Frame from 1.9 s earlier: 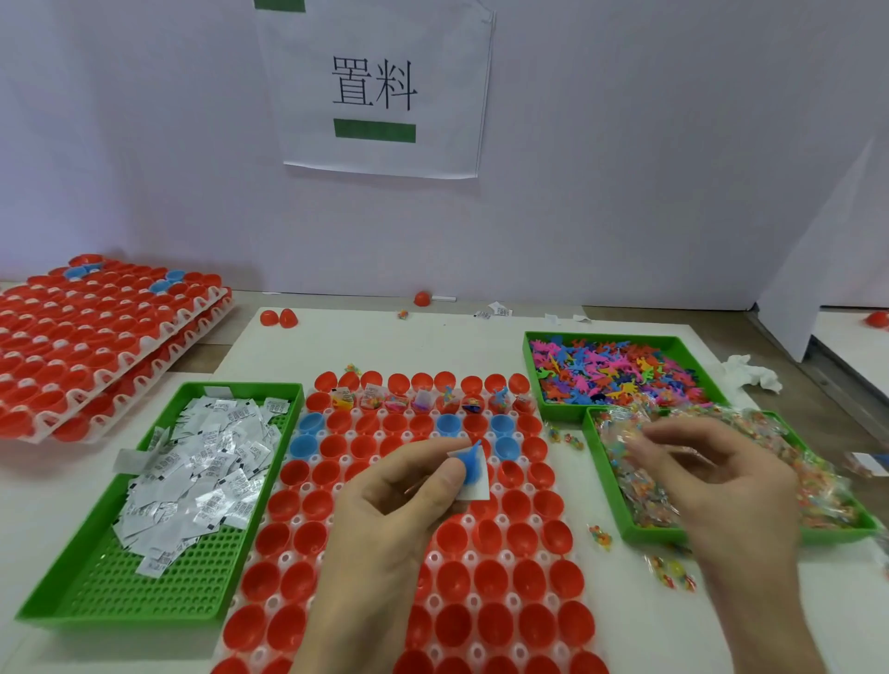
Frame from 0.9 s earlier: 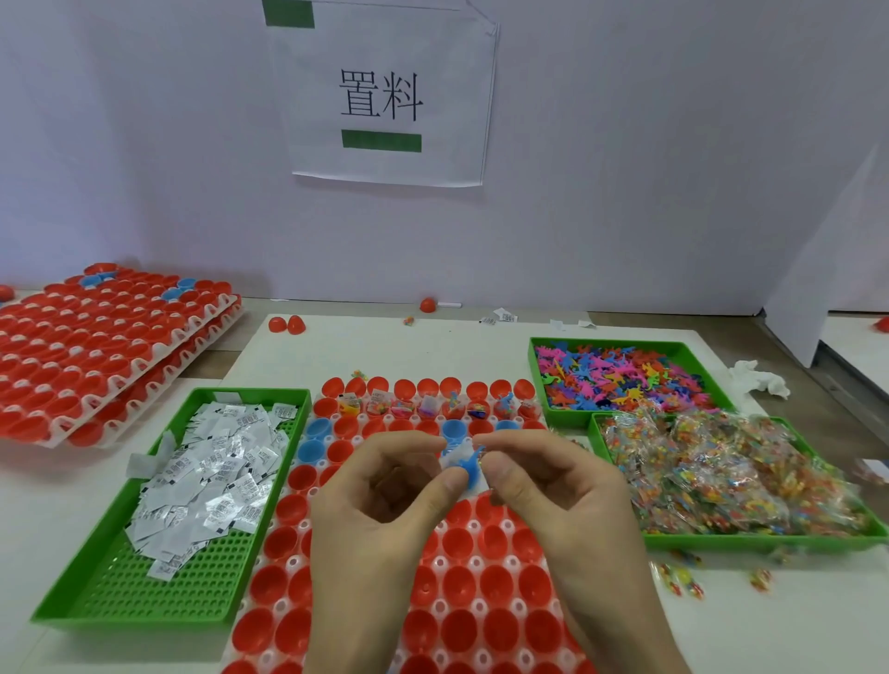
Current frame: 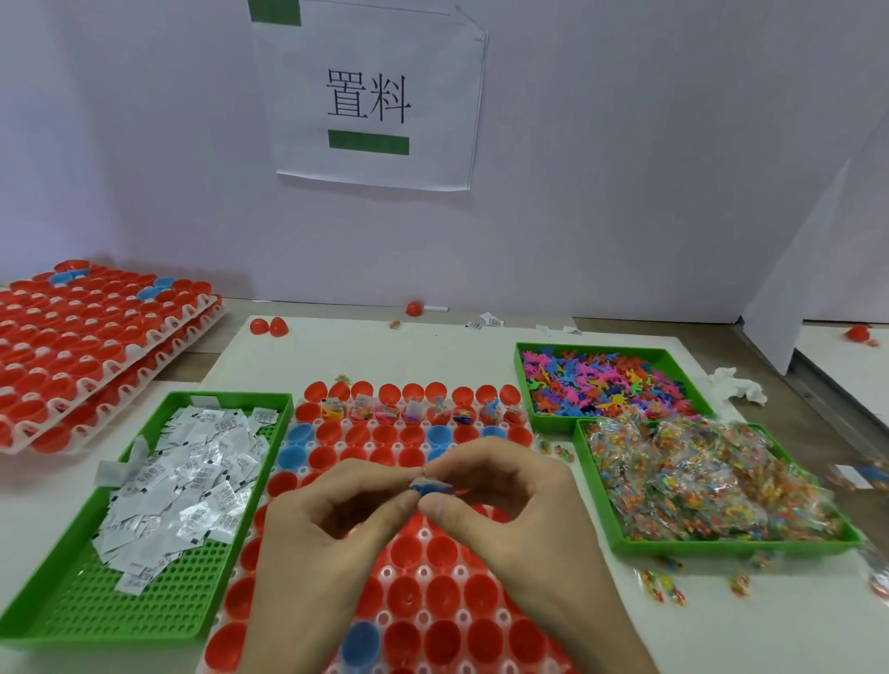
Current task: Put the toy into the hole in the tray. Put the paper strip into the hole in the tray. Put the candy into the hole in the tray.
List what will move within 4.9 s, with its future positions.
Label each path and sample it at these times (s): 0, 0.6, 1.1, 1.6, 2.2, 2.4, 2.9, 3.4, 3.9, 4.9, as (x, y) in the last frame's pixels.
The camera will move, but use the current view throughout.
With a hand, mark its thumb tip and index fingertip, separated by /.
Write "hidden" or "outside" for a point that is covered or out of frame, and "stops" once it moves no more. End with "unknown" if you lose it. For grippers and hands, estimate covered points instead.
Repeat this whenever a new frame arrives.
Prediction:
blue plastic toy: (432, 488) (308, 387) hidden hidden (305, 413) stops
white paper strip: (424, 484) (311, 388) hidden hidden hidden hidden hidden hidden hidden hidden
pink plastic toy: hidden hidden hidden hidden hidden hidden hidden (484, 464) (449, 490) (440, 495)
white paper strip: hidden hidden hidden hidden hidden hidden (211, 502) (370, 488) (455, 504) (440, 502)
left hand: (422, 508)/(433, 481) (242, 490)/(244, 470) (249, 493)/(243, 467) (240, 489)/(232, 462) (234, 489)/(231, 473) (241, 491)/(237, 483) (237, 493)/(231, 498) (363, 476)/(370, 452) (445, 468)/(455, 461) (450, 505)/(455, 461)
right hand: (418, 500)/(423, 471) (308, 378)/(303, 380) (299, 403)/(293, 408) (293, 396)/(291, 388) (568, 395)/(581, 385) (569, 394)/(572, 396) (596, 366)/(592, 367) (500, 441)/(487, 446) (467, 468)/(465, 482) (442, 477)/(440, 464)

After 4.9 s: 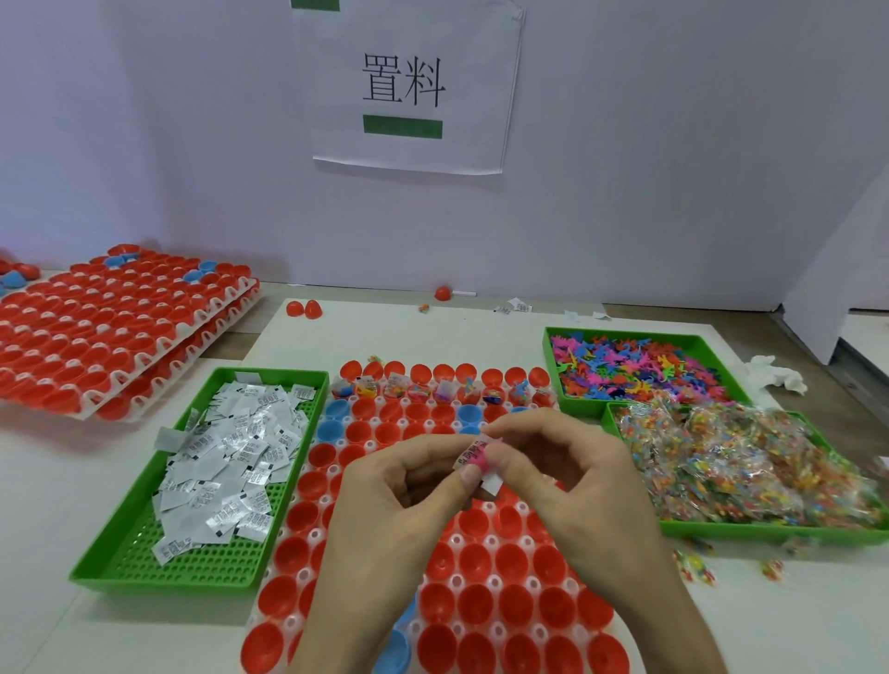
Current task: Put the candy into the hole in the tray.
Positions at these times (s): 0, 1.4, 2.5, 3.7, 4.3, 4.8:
pink plastic toy: (481, 460) (498, 477) (504, 471) (479, 481) (435, 479) (357, 399)
white paper strip: (481, 467) (497, 472) (507, 468) (474, 476) (433, 476) (349, 401)
clear candy packet: hidden hidden (598, 447) (469, 463) hidden hidden
left hand: (491, 469)/(496, 429) (505, 491)/(498, 472) (525, 501)/(504, 463) (485, 499)/(458, 447) (445, 498)/(437, 479) (275, 460)/(276, 439)
right hand: (482, 444)/(480, 432) (572, 444)/(579, 444) (602, 438)/(609, 420) (494, 456)/(495, 441) (442, 480)/(448, 451) (360, 391)/(358, 375)

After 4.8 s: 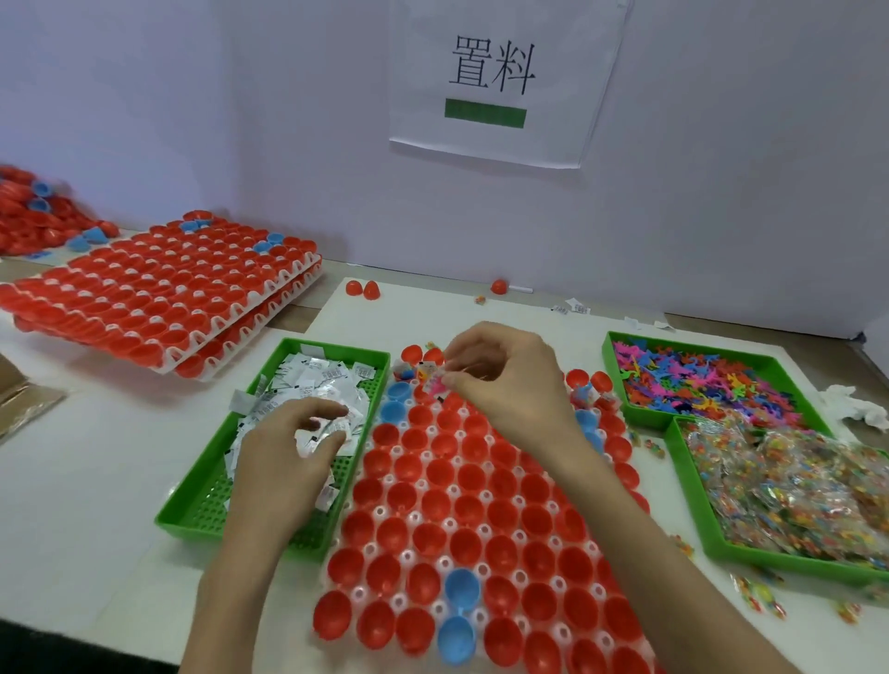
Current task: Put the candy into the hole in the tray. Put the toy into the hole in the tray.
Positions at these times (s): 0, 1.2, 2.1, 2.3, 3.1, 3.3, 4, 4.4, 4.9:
white paper strip: (432, 385) hidden (394, 412) stops
blue plastic toy: hidden hidden hidden hidden hidden hidden (723, 348) (787, 507) (671, 581)
white paper strip: hidden hidden (313, 432) (311, 428) (584, 476) (584, 494) (630, 442) (645, 492) (664, 568)
left hand: (345, 434)/(350, 413) (336, 447)/(333, 444) (319, 430)/(313, 441) (316, 426)/(308, 434) (578, 474)/(576, 475) (574, 488)/(576, 488) (610, 439)/(618, 426) (624, 480)/(620, 448) (690, 594)/(680, 532)
right hand: (439, 376)/(441, 360) (433, 355)/(427, 357) (691, 379)/(688, 368) (691, 381)/(695, 373) (716, 377)/(708, 367) (685, 394)/(684, 392) (729, 354)/(726, 352) (833, 525)/(798, 487) (678, 563)/(696, 537)

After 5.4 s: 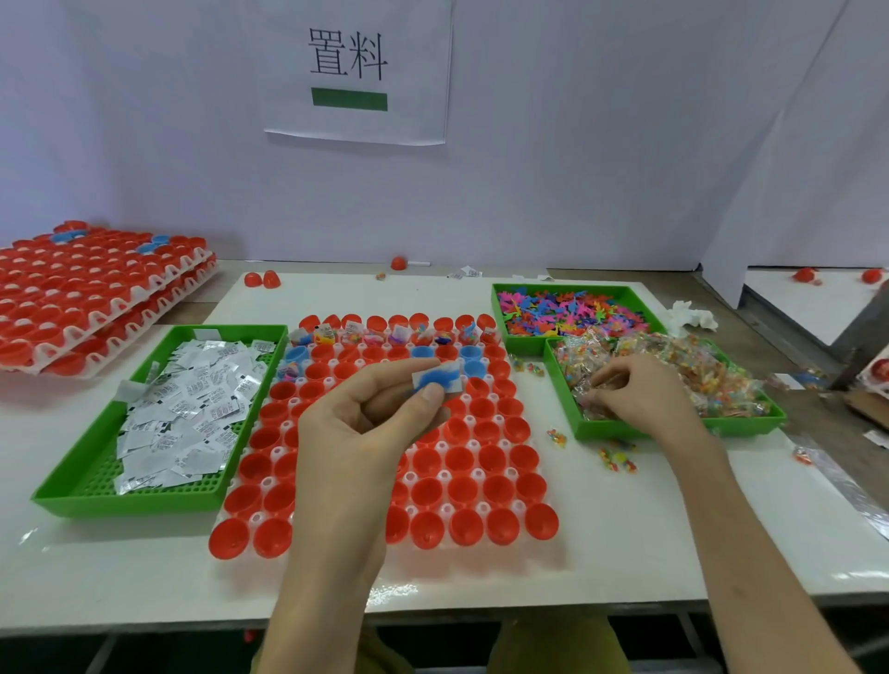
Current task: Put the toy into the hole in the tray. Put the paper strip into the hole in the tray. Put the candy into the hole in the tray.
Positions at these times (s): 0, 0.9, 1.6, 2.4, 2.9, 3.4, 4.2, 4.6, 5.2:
blue plastic toy: (439, 378) (493, 354) (466, 393) (317, 351) (314, 369) stops
white paper strip: (436, 379) (491, 352) (472, 390) (312, 349) hidden hidden hidden hidden hidden
clear candy packet: (589, 400) (546, 336) hidden hidden hidden hidden hidden hidden hidden
purple plastic toy: hidden hidden hidden hidden hidden hidden hidden (511, 278) (454, 366)
white paper strip: hidden hidden hidden hidden hidden hidden (175, 365) (288, 333) (441, 364)
left hand: (440, 392)/(438, 349) (500, 371)/(483, 330) (485, 402)/(475, 372) (262, 366)/(254, 363) (236, 418)/(240, 407) (237, 414)/(236, 410) (181, 370)/(168, 358) (279, 325)/(279, 315) (430, 351)/(446, 340)
right hand: (580, 396)/(586, 390) (550, 339)/(560, 316) (480, 397)/(477, 379) (315, 339)/(310, 337) (316, 367)/(311, 366) (358, 301)/(354, 301) (584, 300)/(575, 298) (508, 277)/(508, 265) (453, 352)/(431, 331)

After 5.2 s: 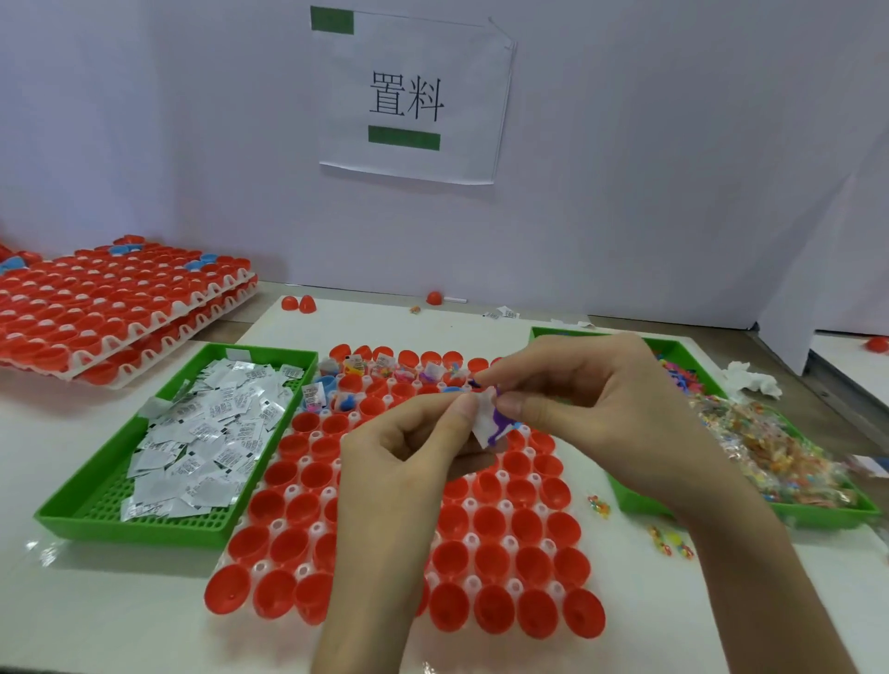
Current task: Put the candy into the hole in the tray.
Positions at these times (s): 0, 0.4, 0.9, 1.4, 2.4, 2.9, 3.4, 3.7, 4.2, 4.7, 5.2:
purple plastic toy: (500, 421) (481, 424) (484, 439) (473, 427) (518, 457) (504, 455) (488, 446) (463, 451) (417, 447) (368, 396) (365, 405)
white paper strip: (485, 417) (472, 432) (474, 448) (465, 437) (503, 453) (486, 459) (477, 450) (459, 465) (410, 448) (362, 399) (360, 401)
clear candy packet: hidden hidden hidden (625, 456) (530, 446) hidden hidden hidden hidden hidden hidden
left hand: (475, 402)/(492, 390) (496, 452)/(497, 410) (486, 452)/(493, 432) (471, 439)/(487, 424) (520, 465)/(501, 405) (503, 465)/(494, 454) (469, 457)/(476, 438) (454, 469)/(461, 469) (418, 462)/(414, 439) (252, 459)/(254, 439) (254, 456)/(255, 448)
right hand: (499, 403)/(477, 378) (484, 430)/(487, 410) (607, 405)/(601, 403) (620, 461)/(616, 463) (536, 451)/(533, 435) (494, 476)/(491, 447) (492, 464)/(487, 441) (470, 471)/(472, 448) (408, 461)/(409, 448) (364, 394)/(364, 386) (357, 402)/(360, 389)

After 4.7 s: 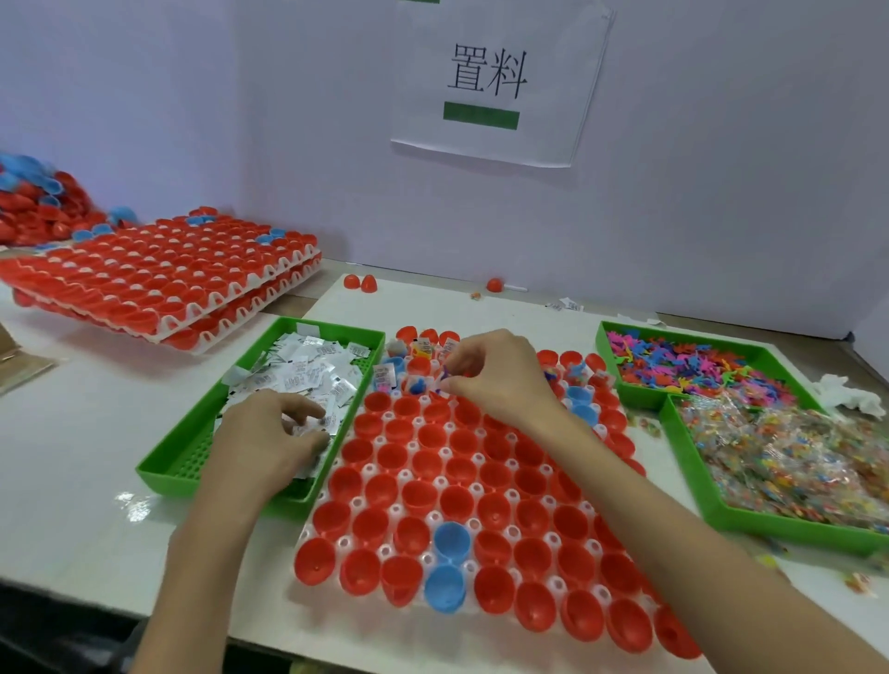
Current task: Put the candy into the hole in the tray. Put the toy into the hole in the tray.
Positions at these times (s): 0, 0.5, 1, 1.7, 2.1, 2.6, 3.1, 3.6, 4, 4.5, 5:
orange plastic toy: hidden hidden hidden (655, 332) (676, 383) (656, 408) (648, 438) (612, 449) (618, 453) (608, 453) (615, 453)
white paper strip: hidden hidden hidden (299, 378) (592, 383) (638, 407) (642, 451) (619, 453) (626, 457) (615, 457) (622, 458)
clear candy packet: hidden hidden hidden hidden hidden hidden hidden hidden hidden (755, 438) (737, 424)
left hand: (327, 434)/(329, 414) (328, 431)/(329, 424) (312, 422)/(322, 414) (310, 374)/(300, 356) (580, 387)/(586, 351) (642, 429)/(629, 378) (640, 452)/(646, 411) (602, 456)/(608, 416) (613, 468)/(615, 428) (599, 463)/(604, 428) (606, 462)/(612, 426)
right hand: (437, 378)/(438, 370) (429, 386)/(431, 373) (639, 369)/(645, 364) (649, 339)/(649, 330) (690, 395)/(690, 354) (634, 418)/(655, 392) (627, 440)/(648, 413) (717, 446)/(708, 421) (729, 482)/(702, 468) (772, 452)/(755, 417) (713, 444)/(775, 406)

